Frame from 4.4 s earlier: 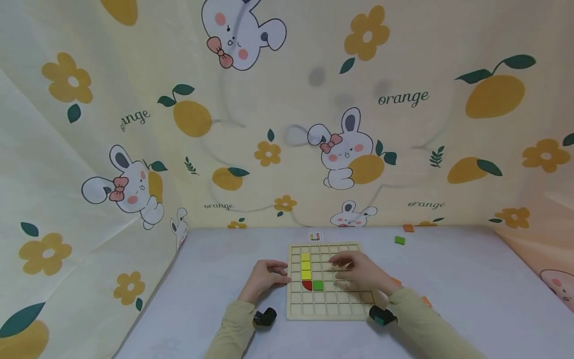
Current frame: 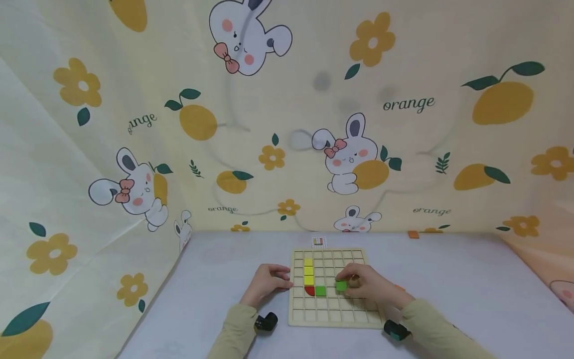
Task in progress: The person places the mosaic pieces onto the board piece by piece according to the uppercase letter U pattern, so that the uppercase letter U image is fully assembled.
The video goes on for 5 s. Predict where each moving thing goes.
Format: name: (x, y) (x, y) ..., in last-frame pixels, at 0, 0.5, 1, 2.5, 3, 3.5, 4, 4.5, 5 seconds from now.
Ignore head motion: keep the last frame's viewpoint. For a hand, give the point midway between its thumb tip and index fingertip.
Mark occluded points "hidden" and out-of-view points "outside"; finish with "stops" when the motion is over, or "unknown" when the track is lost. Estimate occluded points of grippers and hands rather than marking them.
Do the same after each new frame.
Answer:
red quarter-circle tile: (408, 300) (408, 300) (408, 300) (408, 300) (408, 300) (407, 300) (407, 301) (407, 302) (393, 288)
right hand: (345, 285) (336, 291) (336, 290) (394, 276) (412, 295) (412, 299) (412, 300) (410, 298) (397, 285)

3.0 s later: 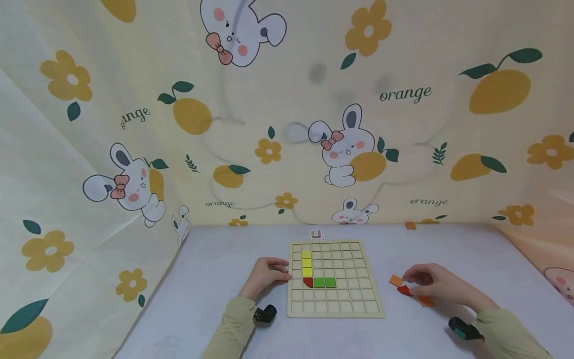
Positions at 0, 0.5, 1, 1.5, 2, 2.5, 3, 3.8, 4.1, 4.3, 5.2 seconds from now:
red quarter-circle tile: (404, 290) (404, 291) (404, 292) (404, 293) (390, 280) (350, 279) (340, 281) stops
right hand: (410, 286) (409, 289) (409, 291) (407, 289) (394, 276) (356, 275) (346, 276) (344, 279) (345, 278) (357, 272) (428, 297)

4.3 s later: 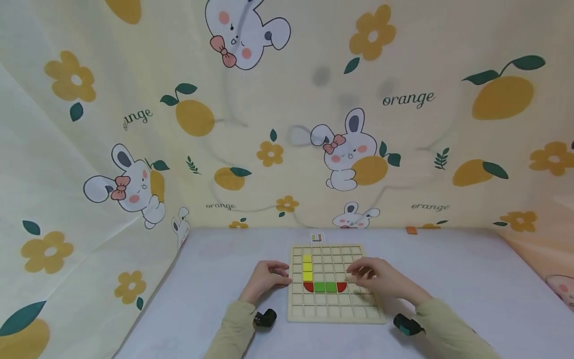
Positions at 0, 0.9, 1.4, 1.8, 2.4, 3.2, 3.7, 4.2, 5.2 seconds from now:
orange square tile: (427, 307) (427, 307) (425, 305) (402, 277) (350, 274) (340, 277) stops
right hand: (358, 276) (429, 302) (430, 302) (404, 277) (354, 273) (345, 274) (346, 273) (359, 264) (398, 282)

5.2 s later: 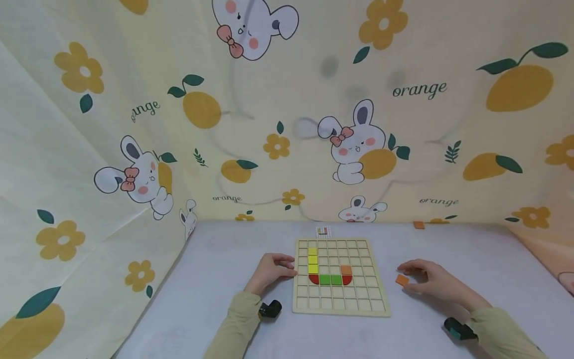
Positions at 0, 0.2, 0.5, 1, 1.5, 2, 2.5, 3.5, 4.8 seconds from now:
orange square tile: (402, 280) (402, 280) (402, 279) (402, 279) (402, 278) (402, 279) (385, 263) (344, 262) (345, 261)
right hand: (404, 277) (404, 277) (406, 278) (407, 278) (406, 279) (407, 278) (389, 262) (350, 262) (350, 259)

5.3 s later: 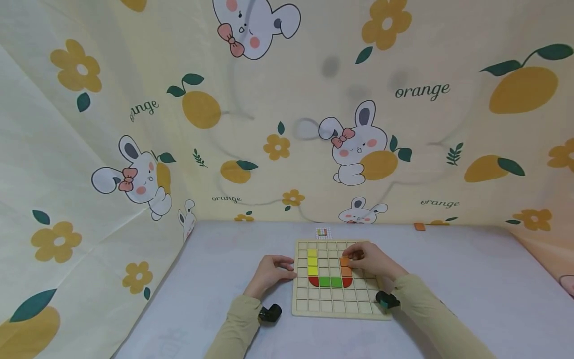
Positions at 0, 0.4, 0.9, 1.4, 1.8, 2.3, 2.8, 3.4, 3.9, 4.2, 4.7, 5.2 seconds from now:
orange square tile: (419, 227) (419, 227) (419, 227) (419, 227) (419, 227) (413, 239) (413, 241) (414, 245) (393, 237) (370, 242) (350, 252) hidden
right hand: (350, 259) (373, 247) (417, 232) (429, 233) (423, 231) (413, 238) (415, 243) (417, 245) (396, 237) (375, 241) (354, 251) unknown

